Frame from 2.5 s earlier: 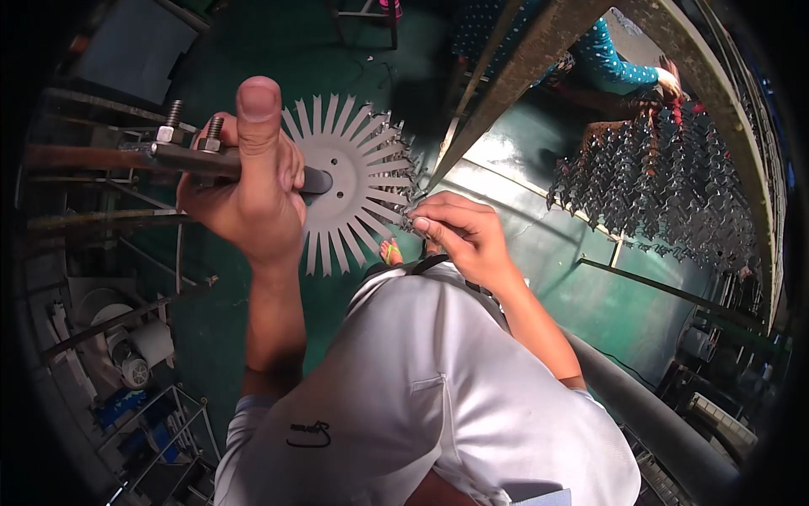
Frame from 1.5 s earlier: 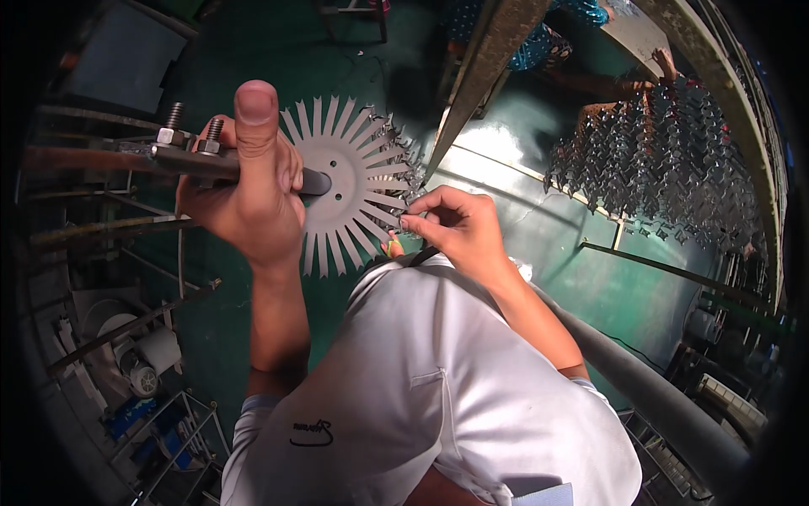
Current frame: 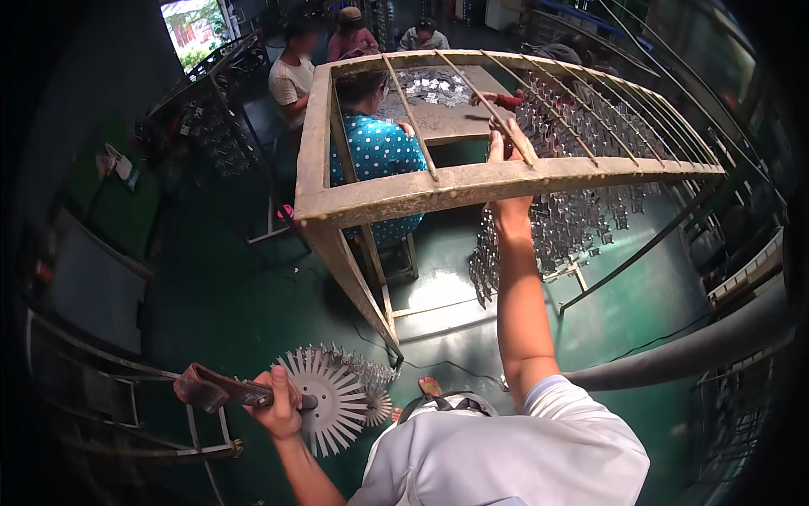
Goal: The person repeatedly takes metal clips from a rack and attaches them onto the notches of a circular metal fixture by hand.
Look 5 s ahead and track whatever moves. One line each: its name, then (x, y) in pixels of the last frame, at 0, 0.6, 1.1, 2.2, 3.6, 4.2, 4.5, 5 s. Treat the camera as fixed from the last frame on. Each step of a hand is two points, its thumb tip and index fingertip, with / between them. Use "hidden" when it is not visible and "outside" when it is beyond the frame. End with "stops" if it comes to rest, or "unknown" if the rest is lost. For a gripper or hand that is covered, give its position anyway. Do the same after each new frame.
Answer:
circular notched metal fixture with hook handle: (312, 402) (309, 400) (306, 394) (297, 396) (305, 403) (311, 399) (316, 402) (316, 403)
string of metal clips: hidden hidden hidden (403, 350) (368, 389) (370, 373) hidden hidden
left hand: (273, 367)/(283, 392) (262, 368)/(276, 399) (267, 363)/(278, 391) (252, 363)/(274, 393) (264, 378)/(279, 409) (258, 377)/(275, 408) stops
right hand: (497, 141)/(508, 125) (514, 101)/(525, 97) (495, 89)/(498, 87) (414, 324)/(411, 318) (372, 388)/(365, 385) (386, 360)/(383, 353) (494, 174)/(504, 162) (525, 107)/(532, 105)

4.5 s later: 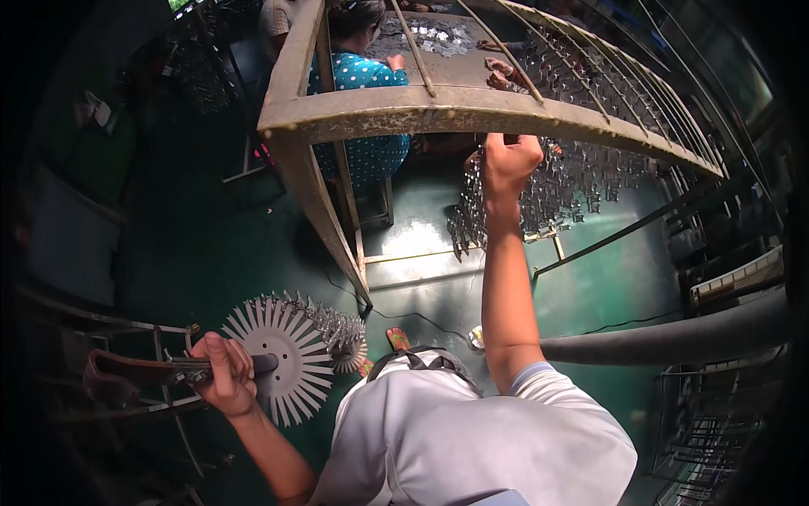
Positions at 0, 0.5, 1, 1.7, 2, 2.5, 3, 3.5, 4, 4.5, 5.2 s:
circular notched metal fixture with hook handle: (271, 362) (272, 362) (270, 359) (268, 352) (256, 357) (255, 354) (262, 355) (268, 355) (269, 357) (270, 357) (266, 351)
string of metal clips: hidden hidden hidden (423, 217) (373, 298) (330, 344) (322, 342) hidden hidden hidden hidden
right hand: (492, 115)/(505, 105) (533, 54)/(541, 54) (518, 32)/(519, 32) (457, 167)/(454, 165) (388, 276)/(384, 272) (340, 336)/(338, 338) (332, 344)/(327, 341) (395, 213)/(397, 201) (522, 68)/(537, 64) (538, 52)/(544, 52) (474, 129)/(476, 129)

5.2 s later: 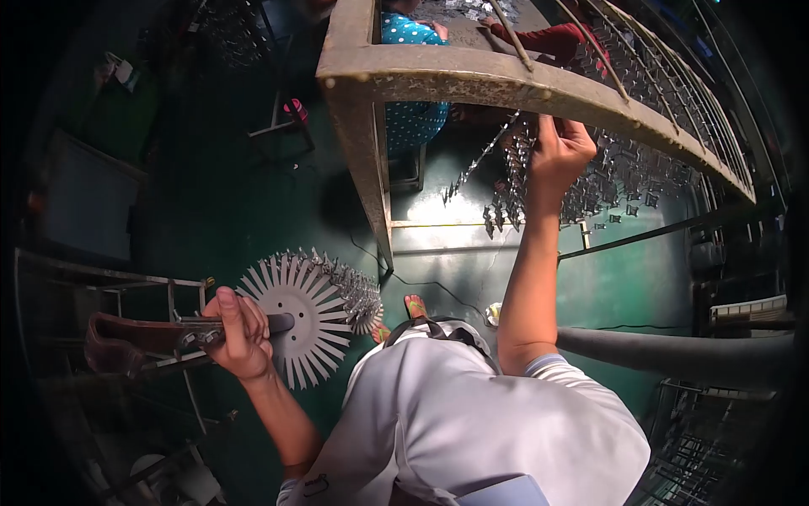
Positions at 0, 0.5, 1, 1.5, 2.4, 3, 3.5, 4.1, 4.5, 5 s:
circular notched metal fixture with hook handle: (287, 321) (275, 322) (274, 325) (273, 327) (289, 327) (289, 323) (280, 319) (272, 326) stops
string of metal clips: (483, 157) (410, 251) (362, 318) (347, 317) hidden hidden hidden hidden hidden hidden
string of metal clips: hidden hidden hidden hidden hidden hidden (451, 203) (371, 320) (353, 327) (349, 323)
right hand: (538, 102)/(539, 103) (443, 222)/(440, 215) (376, 308)/(369, 305) (361, 323)/(355, 316) (594, 55)/(612, 58) (575, 41)/(576, 40) (505, 148)/(506, 140) (384, 307)/(377, 301) (363, 324)/(358, 320) (361, 323)/(356, 317)

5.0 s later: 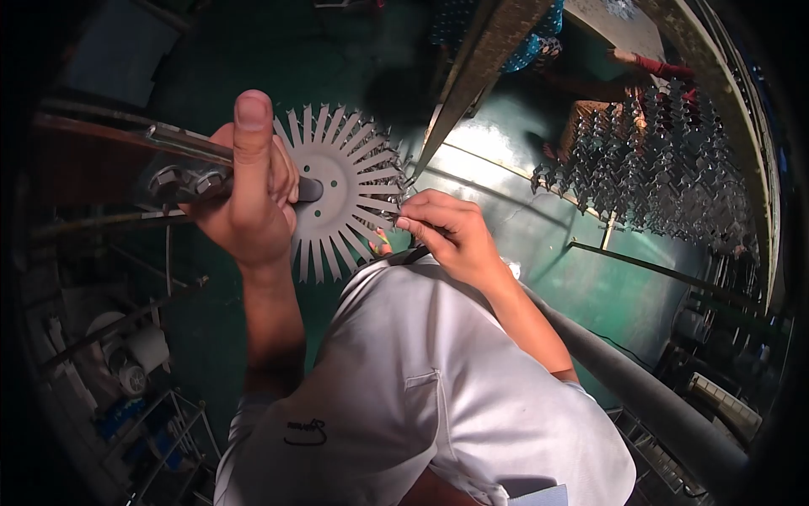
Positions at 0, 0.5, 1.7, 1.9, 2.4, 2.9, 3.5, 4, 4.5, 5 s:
circular notched metal fixture with hook handle: (313, 190) (326, 179) (335, 191) (335, 183) (314, 186) (330, 196) (323, 197) (322, 199) (338, 203) (334, 205)
string of metal clips: hidden hidden hidden (632, 150) (484, 187) (407, 236) (397, 220) (395, 222) hidden hidden
left hand: (233, 98)/(257, 186) (234, 105)/(260, 181) (241, 105)/(261, 175) (235, 107)/(259, 183) (233, 104)/(270, 177) (245, 95)/(275, 175) (245, 100)/(269, 180) (236, 105)/(266, 180) (237, 108)/(264, 176) (238, 114)/(261, 176)
right hand: (408, 224)/(403, 214) (423, 228)/(426, 208) (736, 97)/(734, 94) (698, 118)/(698, 115) (524, 184)/(520, 176) (425, 227)/(419, 219) (411, 226)/(407, 218) (405, 234)/(404, 220) (714, 118)/(728, 123) (739, 82)/(745, 94)

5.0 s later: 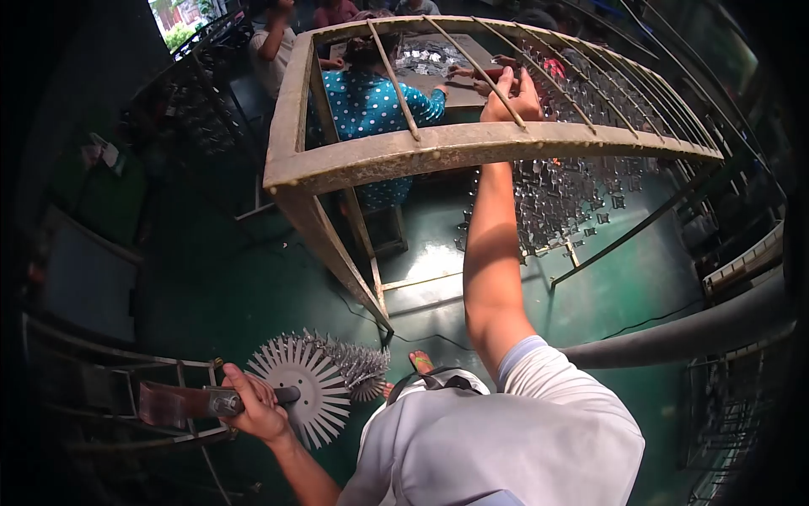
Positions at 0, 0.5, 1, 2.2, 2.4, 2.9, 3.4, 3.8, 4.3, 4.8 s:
circular notched metal fixture with hook handle: (293, 393) (290, 391) (279, 386) (277, 397) (278, 396) (301, 390) (303, 394) (298, 393) (285, 393) (284, 399)
string of metal clips: hidden hidden (428, 251) (353, 383) (351, 385) hidden hidden hidden hidden hidden
string of metal clips: hidden hidden hidden hidden hidden hidden hidden hidden (416, 284) (373, 388)
right hand: (508, 69)/(523, 69) (498, 63)/(498, 64) (468, 193)/(466, 186) (362, 382)/(358, 380) (360, 384)/(358, 381) (443, 233)/(450, 216) (549, 109)/(553, 102) (505, 100)/(509, 96) (452, 242)/(448, 235) (386, 371)/(378, 366)

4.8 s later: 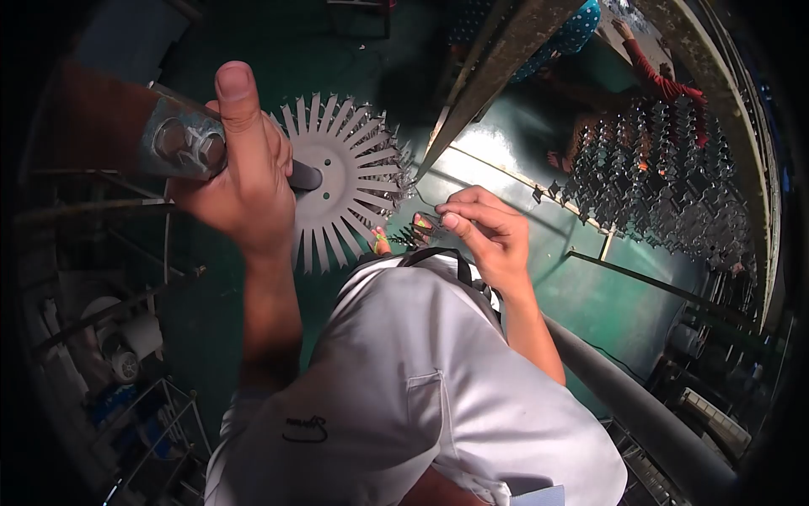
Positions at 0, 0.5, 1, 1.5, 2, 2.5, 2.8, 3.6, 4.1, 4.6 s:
circular notched metal fixture with hook handle: (312, 178) (315, 187) (353, 185) (346, 190) (340, 176) (314, 172) (312, 178) (310, 187) (304, 188) (341, 187)
string of metal clips: (417, 230) (395, 219) hidden hidden hidden hidden hidden hidden hidden hidden
string of metal clips: hidden hidden hidden hidden hidden (547, 167) (465, 205) (382, 233) (381, 230) hidden
left hand: (231, 73)/(259, 155) (227, 69)/(260, 158) (230, 78)/(256, 153) (227, 85)/(255, 161) (235, 82)/(260, 136) (225, 83)/(256, 152) (228, 78)/(258, 158) (230, 77)/(261, 159) (227, 85)/(256, 160) (257, 91)/(271, 166)
right hand: (448, 220)/(442, 208) (404, 231)/(403, 217) (545, 167)/(562, 147) (752, 178)/(754, 174) (758, 150)/(751, 137) (616, 168)/(602, 152) (519, 199)/(501, 199) (391, 237)/(382, 243) (398, 239)/(399, 229) (283, 210)/(280, 169)

